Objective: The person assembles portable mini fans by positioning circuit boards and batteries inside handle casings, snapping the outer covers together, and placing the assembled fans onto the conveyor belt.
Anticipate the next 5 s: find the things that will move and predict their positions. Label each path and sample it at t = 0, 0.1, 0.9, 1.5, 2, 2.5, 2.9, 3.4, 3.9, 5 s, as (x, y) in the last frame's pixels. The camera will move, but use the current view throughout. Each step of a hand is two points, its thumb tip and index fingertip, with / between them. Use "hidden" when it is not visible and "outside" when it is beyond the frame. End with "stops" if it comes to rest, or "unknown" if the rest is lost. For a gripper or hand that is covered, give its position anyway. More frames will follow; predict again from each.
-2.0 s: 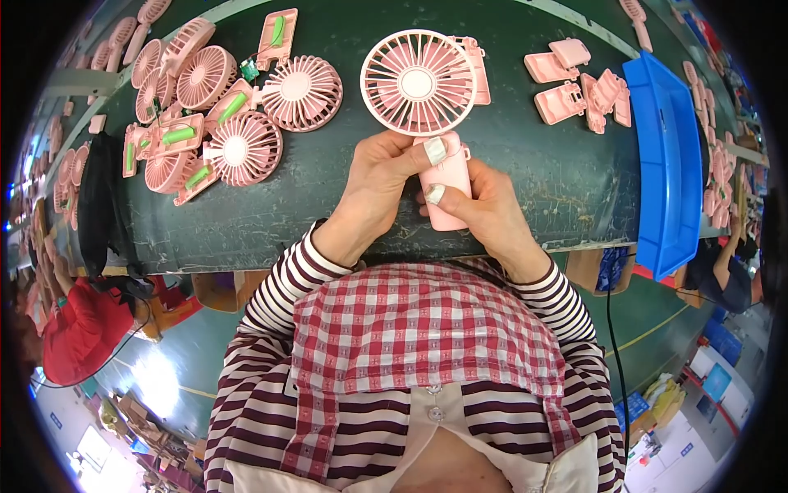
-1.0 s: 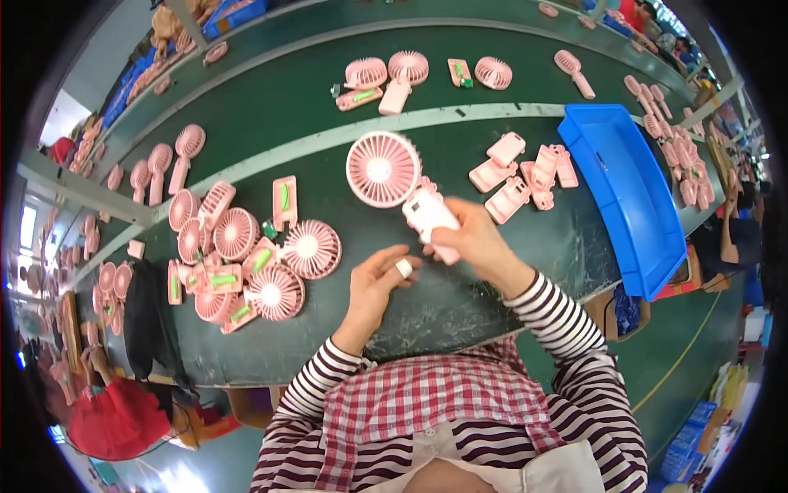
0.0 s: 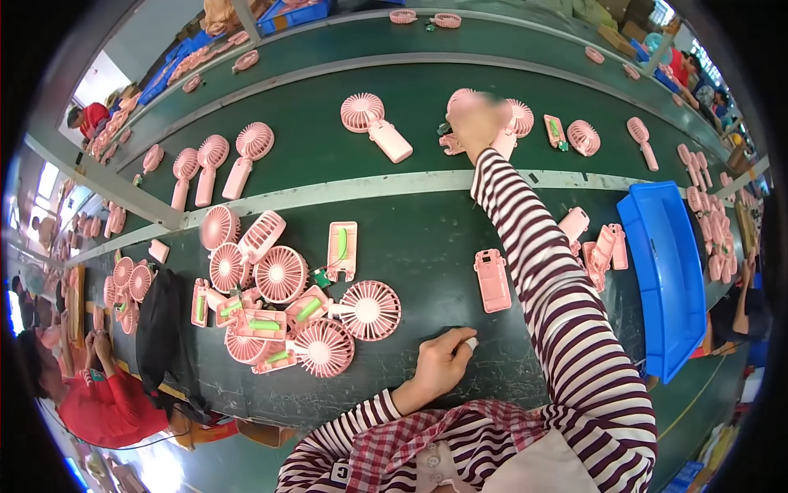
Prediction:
pink mini fan with wired battery handle: (461, 116) (466, 109) (497, 310) (504, 339) (481, 348) (468, 352) (474, 352) (459, 356) (458, 360) (453, 349)
left hand: (470, 340)/(472, 331) (471, 340)/(473, 331) (459, 328)/(474, 316) (434, 344)/(466, 341) (450, 344)/(455, 346) (467, 374)/(467, 350) (468, 348)/(464, 341) (439, 331)/(454, 338) (449, 344)/(462, 350) (439, 334)/(458, 330)
right hand: (453, 119)/(489, 102) (459, 112)/(495, 93) (534, 253)/(475, 240) (538, 283)/(497, 268) (512, 318)/(492, 298) (493, 324)/(476, 304) (494, 324)/(477, 309) (474, 351)/(477, 339) (474, 351)/(473, 342) (473, 365)/(474, 366)

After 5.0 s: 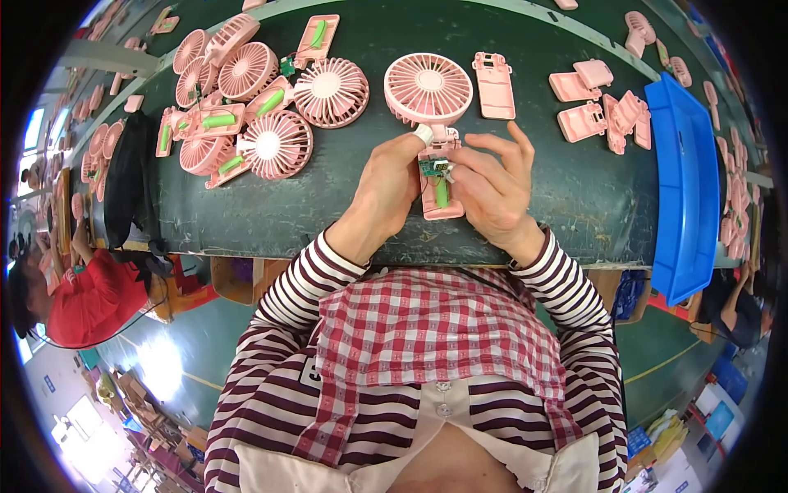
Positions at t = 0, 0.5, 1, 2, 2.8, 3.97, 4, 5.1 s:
pink mini fan with wired battery handle: (432, 121) (440, 136) (439, 137) (440, 143) (439, 149) (426, 120) (419, 115) (423, 125)
left hand: (421, 126)/(445, 132) (425, 132)/(448, 138) (422, 130)/(453, 131) (424, 138)/(450, 143) (442, 171)/(453, 171) (439, 145)/(448, 144) (436, 139)/(445, 136) (434, 145)/(443, 143)
right hand: (460, 177)/(461, 172) (471, 162)/(467, 147) (472, 151)/(469, 144) (474, 169)/(462, 155) (458, 187)/(457, 169) (463, 160)/(468, 146) (464, 160)/(472, 143) (485, 101)/(504, 73)

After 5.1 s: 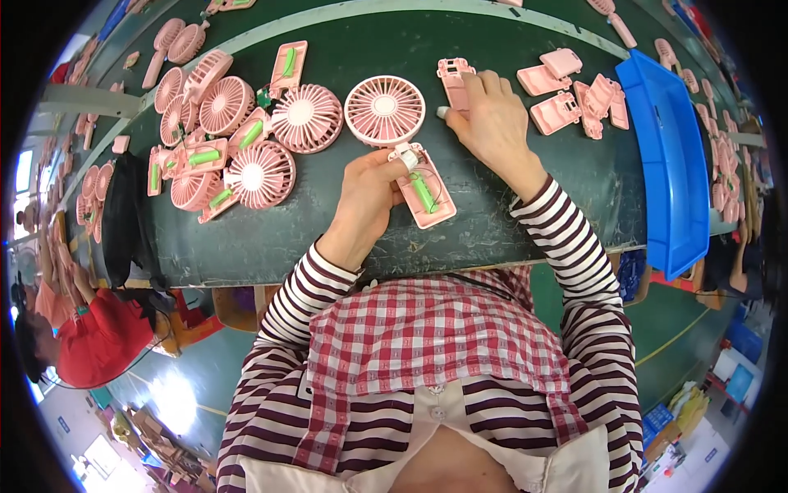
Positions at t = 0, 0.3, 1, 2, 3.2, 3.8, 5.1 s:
pink mini fan with wired battery handle: (398, 139) (401, 147) (408, 153) (408, 155) (412, 152) (415, 151) (407, 140)
pink handle cover: (457, 83) (465, 109) (475, 137) (488, 174) (433, 194) (437, 197) (432, 201)
left hand: (410, 157)/(419, 154) (411, 165)/(421, 163) (421, 171)/(428, 170) (417, 177)/(427, 175) (400, 151)/(433, 165) (428, 160)/(439, 167) (418, 168)/(429, 152)
right hand: (455, 107)/(470, 76) (477, 116)/(477, 84) (483, 159)/(490, 122) (491, 198)/(502, 157) (442, 217)/(447, 174) (435, 218)/(445, 174) (430, 209)/(426, 202)

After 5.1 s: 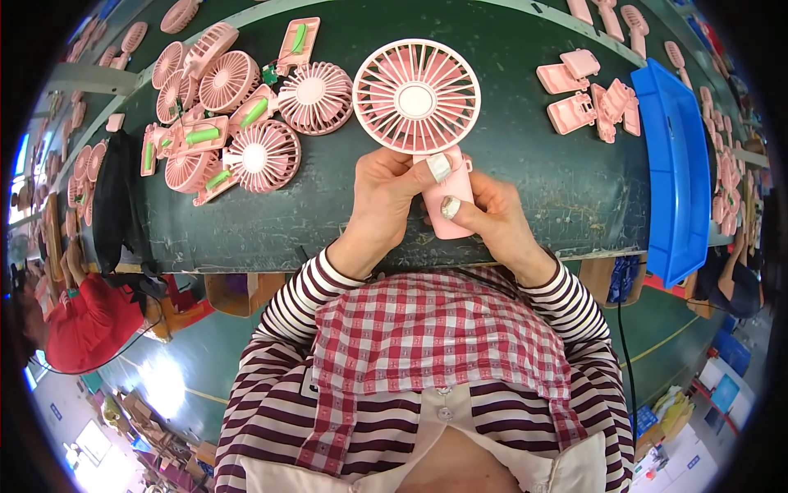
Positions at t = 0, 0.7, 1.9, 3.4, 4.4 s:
pink mini fan with wired battery handle: (425, 128) (408, 128) (453, 107) (437, 124) (409, 137)
pink handle cover: (448, 194) (453, 179) (472, 174) (467, 180) (482, 172)
left hand: (437, 159)/(447, 142) (436, 162)/(448, 138) (418, 113)/(456, 125) (460, 176)/(459, 145) (418, 164)/(431, 158)
right hand: (445, 202)/(439, 194) (434, 191)/(437, 157) (458, 161)/(439, 165) (461, 196)/(461, 168) (470, 187)/(481, 157)

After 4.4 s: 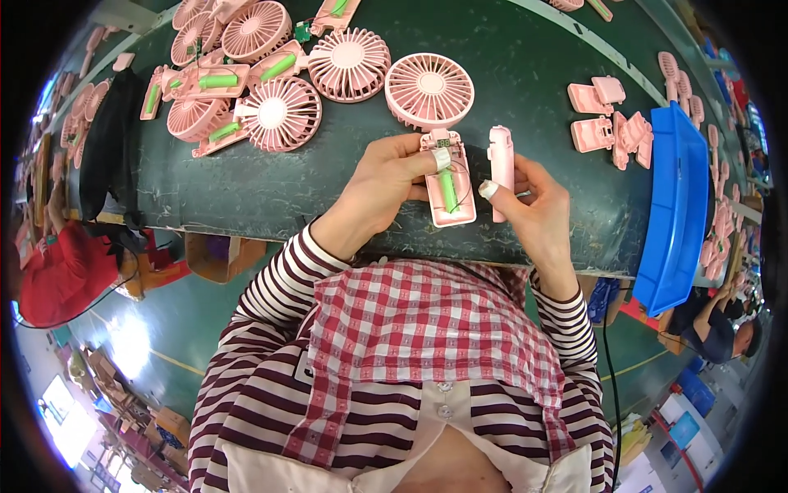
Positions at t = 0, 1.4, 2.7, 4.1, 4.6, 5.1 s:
pink mini fan with wired battery handle: (437, 123) (464, 139) (456, 133) (480, 117) (481, 112) outside
pink handle cover: (501, 173) (509, 191) (470, 190) (492, 181) (492, 174) (546, 33)
left hand: (442, 152)/(454, 149) (445, 131)/(466, 151) (474, 155)/(477, 164) (474, 152)/(481, 144) (481, 156)/(488, 136) (475, 118)/(478, 107)
right hand: (488, 185)/(502, 158) (491, 210)/(521, 156) (456, 205)/(481, 160) (458, 186)/(457, 172) (465, 177)/(464, 160) (515, 51)/(524, 30)

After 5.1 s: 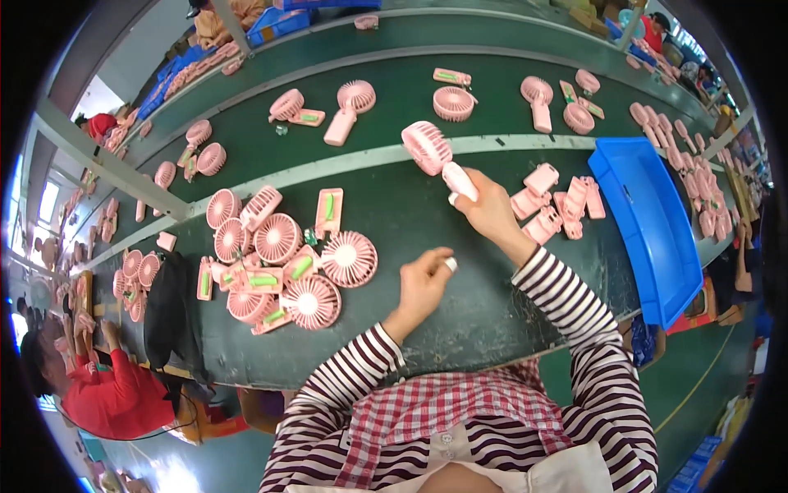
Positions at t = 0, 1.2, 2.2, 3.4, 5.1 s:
pink mini fan with wired battery handle: (437, 158) (365, 105) (365, 105) (365, 105) hidden
pink handle cover: (459, 182) (360, 122) (360, 122) (360, 122) hidden
pink mini fan with open battery handle: (453, 96) (310, 105) (197, 267) (216, 281) (216, 281)
pink mini fan with open battery handle: (581, 115) (472, 97) (457, 244) (494, 239) (435, 273)
left hand: (444, 263)/(445, 253) (306, 129)/(305, 120) (208, 277)/(203, 266) (425, 299)/(432, 288) (435, 282)/(438, 297)
right hand: (452, 199)/(454, 177) (461, 103)/(498, 91) (466, 257)/(470, 202) (534, 214)/(531, 196) (467, 310)/(458, 300)

